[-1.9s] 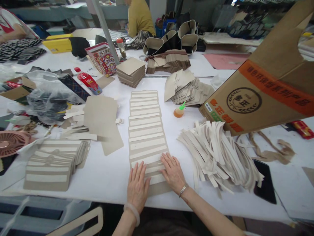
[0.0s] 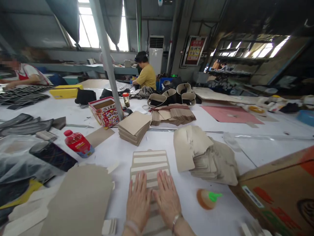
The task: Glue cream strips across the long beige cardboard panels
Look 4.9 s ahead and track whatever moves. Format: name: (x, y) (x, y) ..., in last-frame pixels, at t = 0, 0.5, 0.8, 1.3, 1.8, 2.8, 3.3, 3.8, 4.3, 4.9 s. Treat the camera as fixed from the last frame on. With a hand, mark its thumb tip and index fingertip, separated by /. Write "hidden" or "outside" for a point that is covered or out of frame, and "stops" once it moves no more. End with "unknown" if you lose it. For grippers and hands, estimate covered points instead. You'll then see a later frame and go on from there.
beige cardboard panels with cream strips: (151, 193) (151, 193) (151, 193) (151, 193) outside outside outside outside outside (157, 232)
left hand: (147, 194)/(147, 179) (145, 163)/(144, 152) (146, 161)/(144, 152) outside unknown
right hand: (157, 194)/(159, 178) (153, 159)/(156, 149) (154, 158)/(157, 150) outside outside outside outside outside outside outside

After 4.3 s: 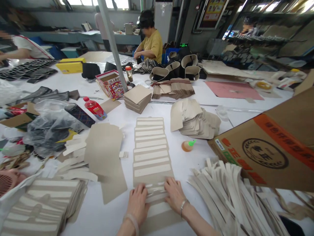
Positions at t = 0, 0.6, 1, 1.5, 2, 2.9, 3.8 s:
beige cardboard panels with cream strips: (153, 174) (152, 157) (152, 164) (153, 151) (152, 150) (150, 137) (151, 131)
left hand: (146, 206)/(148, 196) (144, 178)/(147, 172) (146, 184)/(148, 176) (148, 164)/(149, 156) (146, 161)/(148, 148) (145, 136)/(144, 131) (146, 123)/(146, 114)
right hand: (166, 199)/(165, 190) (163, 172)/(161, 168) (161, 180)/(161, 172) (160, 164)/(162, 157) (158, 158)/(158, 148) (152, 135)/(155, 130) (154, 123)/(156, 118)

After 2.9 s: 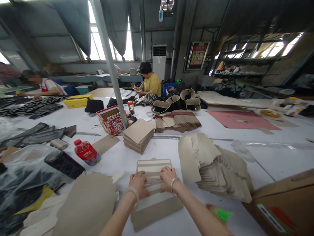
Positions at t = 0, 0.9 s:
beige cardboard panels with cream strips: (156, 191) (156, 176)
left hand: (148, 198)/(147, 186) (149, 171)/(149, 157)
right hand: (159, 195)/(162, 183) (160, 170)/(161, 161)

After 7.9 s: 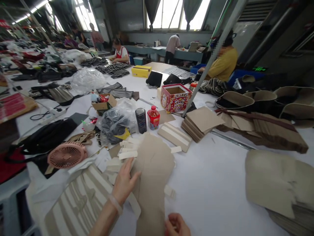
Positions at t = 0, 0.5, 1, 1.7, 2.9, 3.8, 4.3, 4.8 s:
stack of plain beige cardboard panels: (153, 180) (151, 183) (154, 180) (159, 180) (172, 176) outside outside outside
left hand: (137, 171)/(134, 158) (137, 172)/(136, 157) (146, 173)/(140, 159) (153, 177)/(145, 163) (164, 195)/(166, 189) outside outside outside

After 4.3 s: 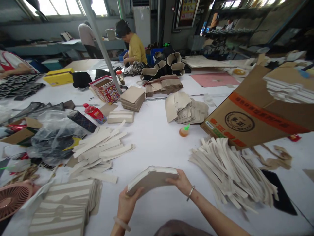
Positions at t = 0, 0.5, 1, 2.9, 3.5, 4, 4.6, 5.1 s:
stack of plain beige cardboard panels: (153, 177) (158, 185) (162, 191) (149, 121) (147, 120) (150, 124) stops
left hand: (142, 189)/(140, 182) (149, 191)/(149, 186) (142, 178)/(147, 176) unknown
right hand: (167, 181)/(166, 176) (171, 183)/(169, 178) (175, 169)/(171, 172) (162, 129)/(159, 127) (151, 125)/(151, 120) (156, 125)/(156, 120) (161, 122)/(160, 118) (161, 122)/(162, 118)

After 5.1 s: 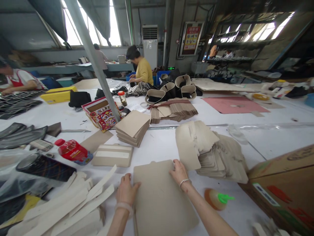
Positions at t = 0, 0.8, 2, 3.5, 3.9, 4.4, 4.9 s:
stack of plain beige cardboard panels: (161, 200) (166, 219) (165, 218) (165, 218) (165, 218) outside outside
left hand: (137, 182)/(131, 177) (146, 203)/(142, 195) (137, 184)/(136, 184) (137, 182)/(136, 190) (137, 180)/(135, 185) (140, 214)/(139, 213) outside/(141, 233)
right hand: (173, 171)/(172, 163) (173, 193)/(173, 183) (176, 178)/(177, 179) (178, 178)/(180, 182) (177, 173)/(179, 177) (184, 210)/(183, 205) outside/(190, 232)

